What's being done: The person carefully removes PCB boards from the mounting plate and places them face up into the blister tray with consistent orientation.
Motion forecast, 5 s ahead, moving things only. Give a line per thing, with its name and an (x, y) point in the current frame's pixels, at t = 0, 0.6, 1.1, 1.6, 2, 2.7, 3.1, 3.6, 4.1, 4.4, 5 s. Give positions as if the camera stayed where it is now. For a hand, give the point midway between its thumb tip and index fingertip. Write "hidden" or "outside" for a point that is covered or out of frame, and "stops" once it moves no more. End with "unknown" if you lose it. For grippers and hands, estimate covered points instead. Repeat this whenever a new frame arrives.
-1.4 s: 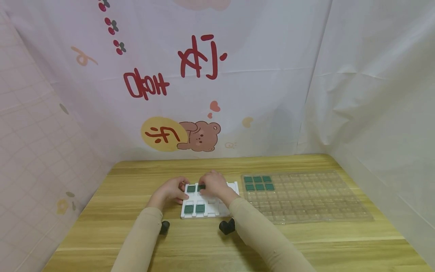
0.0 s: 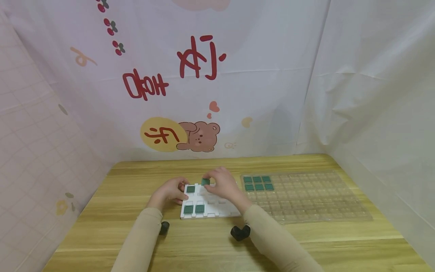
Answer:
small green square PCB: (205, 182) (210, 181) (222, 179) (231, 180) (240, 181) (249, 183) (251, 186) (252, 189) (254, 192) stops
right hand: (204, 184) (209, 182) (220, 181) (230, 182) (240, 182) (249, 185) (251, 187) (252, 193) (252, 195) stops

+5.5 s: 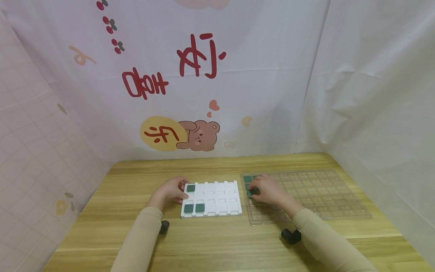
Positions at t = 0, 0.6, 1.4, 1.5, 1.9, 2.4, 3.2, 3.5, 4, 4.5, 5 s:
right hand: (251, 195) (252, 196) (251, 197) (251, 197) (251, 196) (250, 192) (239, 182) (233, 181) (219, 184) (209, 192) (204, 198)

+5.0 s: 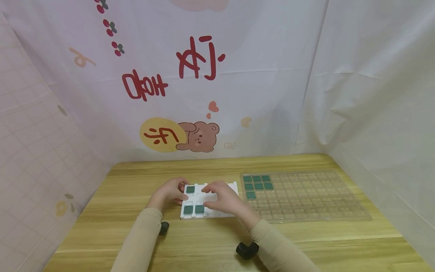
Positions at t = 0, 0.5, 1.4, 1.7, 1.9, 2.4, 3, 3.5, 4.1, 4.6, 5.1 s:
small green square PCB: (199, 209) (199, 209) (200, 209) (199, 208) (199, 209) (200, 209) (200, 208) (200, 208) (198, 202) (198, 198) (204, 193)
right hand: (203, 199) (200, 207) (199, 211) (199, 211) (199, 211) (199, 211) (199, 211) (199, 211) (197, 204) (197, 199) (203, 195)

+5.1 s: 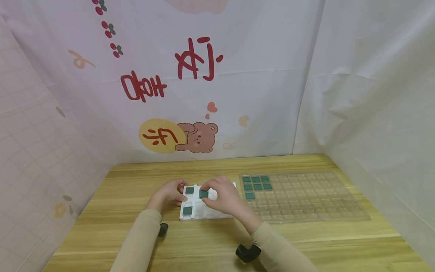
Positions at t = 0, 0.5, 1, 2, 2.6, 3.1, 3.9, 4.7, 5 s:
small green square PCB: (203, 194) (215, 192) (225, 192) (245, 192) (255, 193) (260, 192) stops
right hand: (202, 196) (215, 195) (224, 195) (245, 195) (255, 194) (261, 195) stops

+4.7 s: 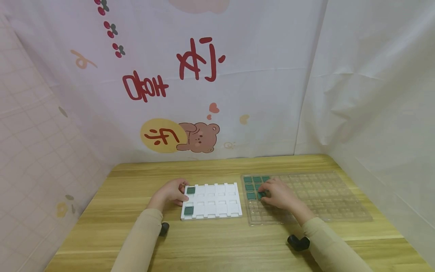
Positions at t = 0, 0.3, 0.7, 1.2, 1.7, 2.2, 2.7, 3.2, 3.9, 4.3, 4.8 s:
right hand: (262, 198) (262, 198) (263, 197) (262, 197) (262, 197) (263, 192) (261, 188) (250, 187) (227, 189) (217, 191) (209, 191)

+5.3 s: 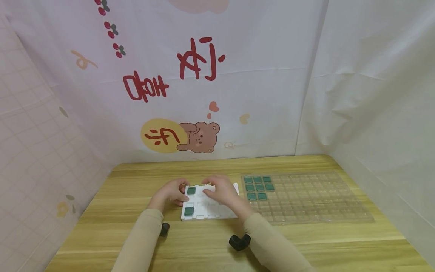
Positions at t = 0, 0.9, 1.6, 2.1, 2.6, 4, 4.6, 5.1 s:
right hand: (203, 188) (192, 190) stops

